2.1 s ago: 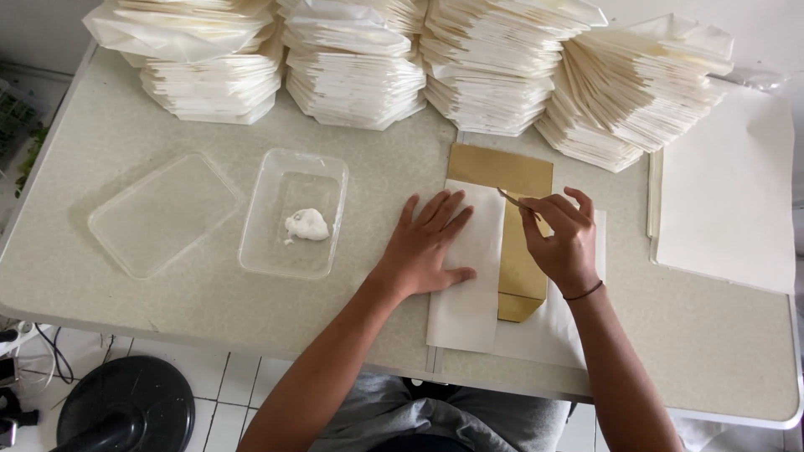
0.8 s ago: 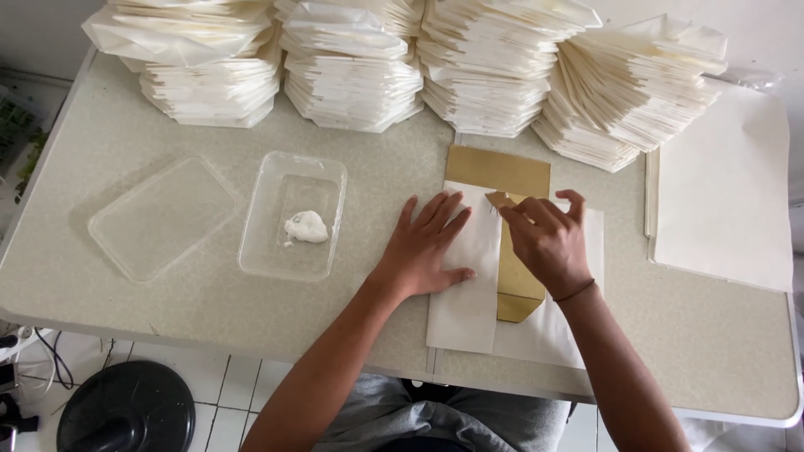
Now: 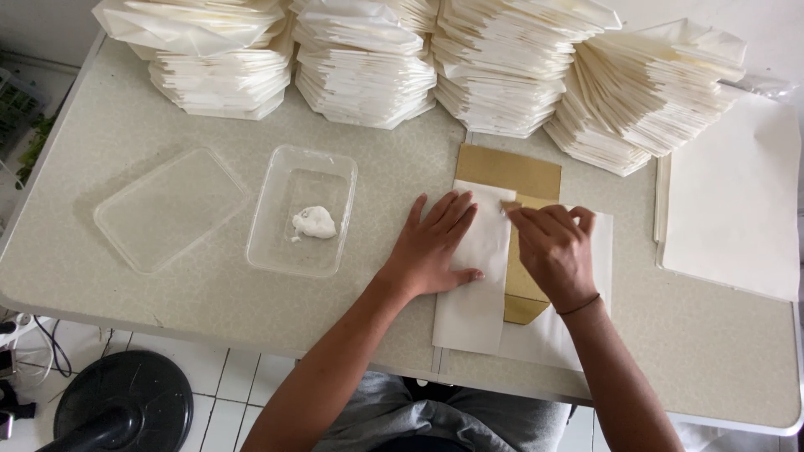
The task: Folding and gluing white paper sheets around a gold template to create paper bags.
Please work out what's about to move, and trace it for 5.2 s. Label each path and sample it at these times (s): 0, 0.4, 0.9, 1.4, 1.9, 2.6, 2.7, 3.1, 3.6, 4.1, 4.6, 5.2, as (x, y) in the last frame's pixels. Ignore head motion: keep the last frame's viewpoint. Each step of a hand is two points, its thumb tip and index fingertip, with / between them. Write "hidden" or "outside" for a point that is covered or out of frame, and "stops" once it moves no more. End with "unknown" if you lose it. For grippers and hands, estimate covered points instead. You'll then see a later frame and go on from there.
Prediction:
small brown cardboard glue spreader: (510, 207) (509, 200) (506, 212) (507, 215) (505, 202) (502, 225) (498, 250) (510, 246) (495, 280) (492, 280) (502, 202) (512, 201)
left hand: (478, 275)/(474, 209) (480, 274)/(474, 208) (477, 275)/(474, 208) (476, 275)/(474, 208) (478, 275)/(475, 208) (482, 295)/(474, 208) (486, 294)/(474, 208) (494, 263)/(475, 210) (493, 263)/(473, 210) (491, 261)/(473, 210) stops
right hand: (525, 218)/(509, 218) (526, 213)/(508, 213) (522, 226)/(503, 226) (523, 236)/(502, 233) (524, 214)/(504, 211) (519, 243)/(499, 237) (515, 272)/(494, 265) (530, 256)/(519, 251) (520, 293)/(496, 286) (513, 295)/(488, 289) (525, 216)/(503, 210) (536, 221)/(513, 210)

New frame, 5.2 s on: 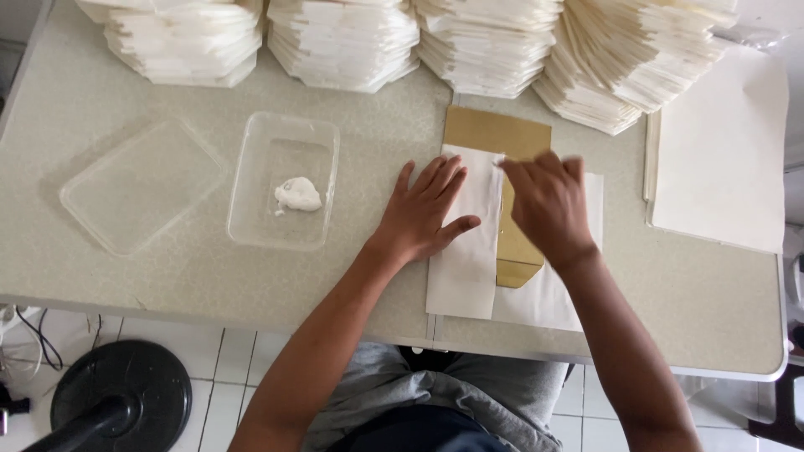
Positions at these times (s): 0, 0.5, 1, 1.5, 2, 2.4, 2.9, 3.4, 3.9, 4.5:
small brown cardboard glue spreader: (502, 163) (487, 239) (491, 202) (490, 264) (285, 164) (269, 166) (276, 176) (278, 195) (283, 223) (416, 207)
clear plastic tub of white glue: (284, 181) (284, 181) (284, 181) (284, 181) (284, 181) (284, 181) (284, 181) (295, 200) (303, 209) (299, 210)
left hand: (481, 220)/(464, 174) (481, 220)/(463, 174) (482, 218)/(465, 174) (477, 216)/(466, 168) (465, 214)/(466, 166) (469, 217)/(470, 178) stops
right hand: (527, 184)/(504, 173) (510, 254)/(480, 247) (521, 218)/(494, 210) (523, 270)/(483, 265) (308, 158)/(285, 149) (286, 156)/(264, 150) (287, 165)/(268, 158) (287, 184)/(269, 179) (286, 209)/(271, 209) (427, 205)/(414, 176)

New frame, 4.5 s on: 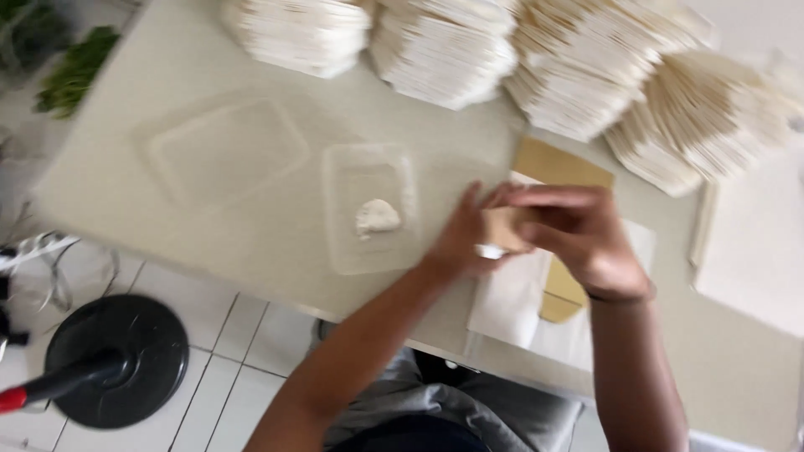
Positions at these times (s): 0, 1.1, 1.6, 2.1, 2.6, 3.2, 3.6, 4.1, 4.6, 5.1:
small brown cardboard glue spreader: (502, 230) (564, 286) (569, 265) (565, 286) (554, 274) (570, 249) (547, 300) (548, 297) (555, 322) (561, 337)
right hand: (514, 230)/(507, 200) (572, 290)/(568, 280) (579, 271)/(575, 262) (574, 290)/(574, 280) (567, 282)/(562, 272) (579, 256)/(578, 249) (557, 303)/(553, 294) (561, 304)/(557, 296) (561, 331)/(558, 329) (572, 342)/(567, 338)

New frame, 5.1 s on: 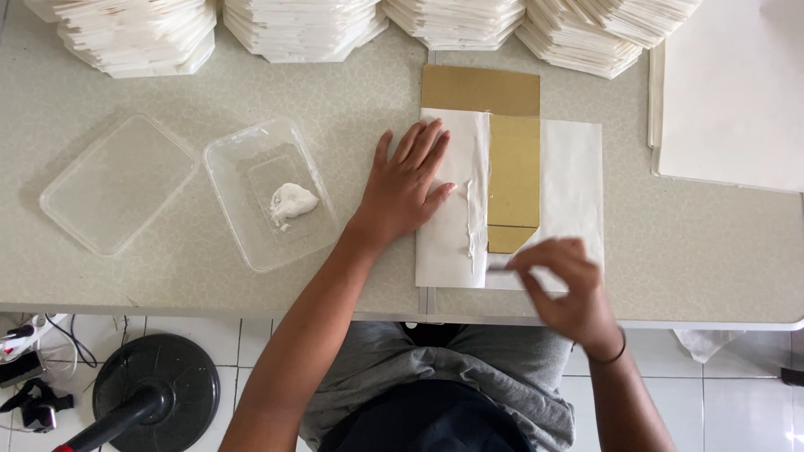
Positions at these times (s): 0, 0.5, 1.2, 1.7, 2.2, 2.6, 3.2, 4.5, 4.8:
small brown cardboard glue spreader: (500, 269) (471, 161) (468, 198) (468, 251) (483, 251) (498, 251) hidden (497, 255) (494, 213)
right hand: (514, 270)/(503, 268) (490, 159)/(471, 156) (479, 197)/(470, 200) (485, 250)/(466, 251) (486, 288)/(467, 285) (512, 254)/(495, 253) (492, 284)/(476, 282) (508, 259)/(498, 252) (508, 212)/(492, 211)

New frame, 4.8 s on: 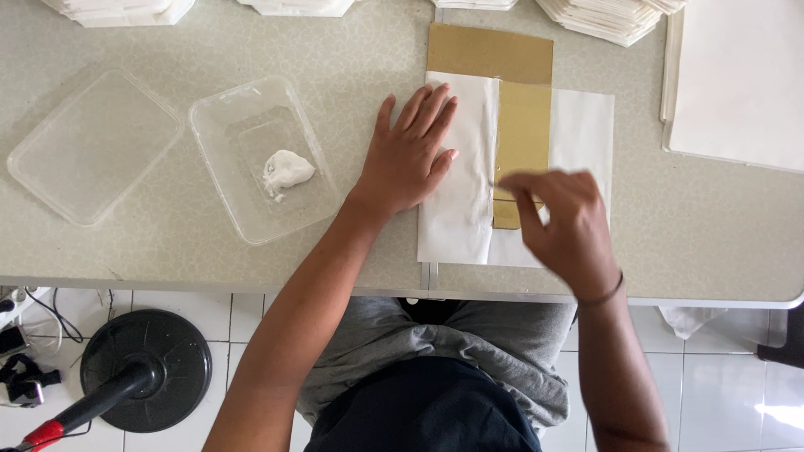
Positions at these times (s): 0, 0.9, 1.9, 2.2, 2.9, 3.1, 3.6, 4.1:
small brown cardboard glue spreader: (501, 187) (291, 171) (293, 144) stops
white paper sheet: (494, 173) (494, 173) (494, 173) (503, 179) (483, 176) (480, 178) (475, 181) (473, 183)
right hand: (517, 186)/(499, 184) (291, 160)/(278, 146) (617, 201)/(652, 183) (605, 206)/(624, 195) (495, 215)/(494, 213) (491, 218)/(486, 215) (484, 222)/(482, 214) (477, 227)/(474, 217)

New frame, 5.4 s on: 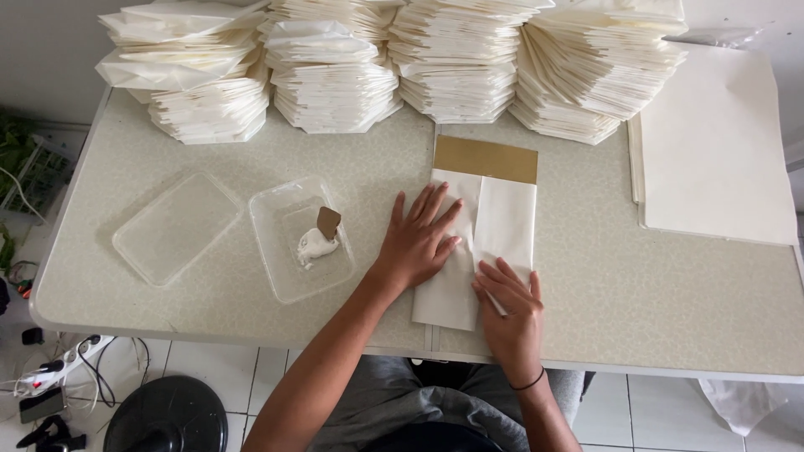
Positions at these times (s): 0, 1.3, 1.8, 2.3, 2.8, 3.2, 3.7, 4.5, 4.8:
left hand: (458, 238)/(460, 202) (470, 268)/(477, 227) (467, 237)/(470, 200) (469, 222)/(478, 192) stops
right hand: (476, 289)/(472, 278) (492, 267)/(491, 230) (483, 225)/(490, 189) (485, 221)/(488, 186) (459, 338)/(478, 256) (511, 314)/(504, 311) (537, 312)/(535, 317) (531, 308)/(524, 309) (546, 312)/(548, 321)

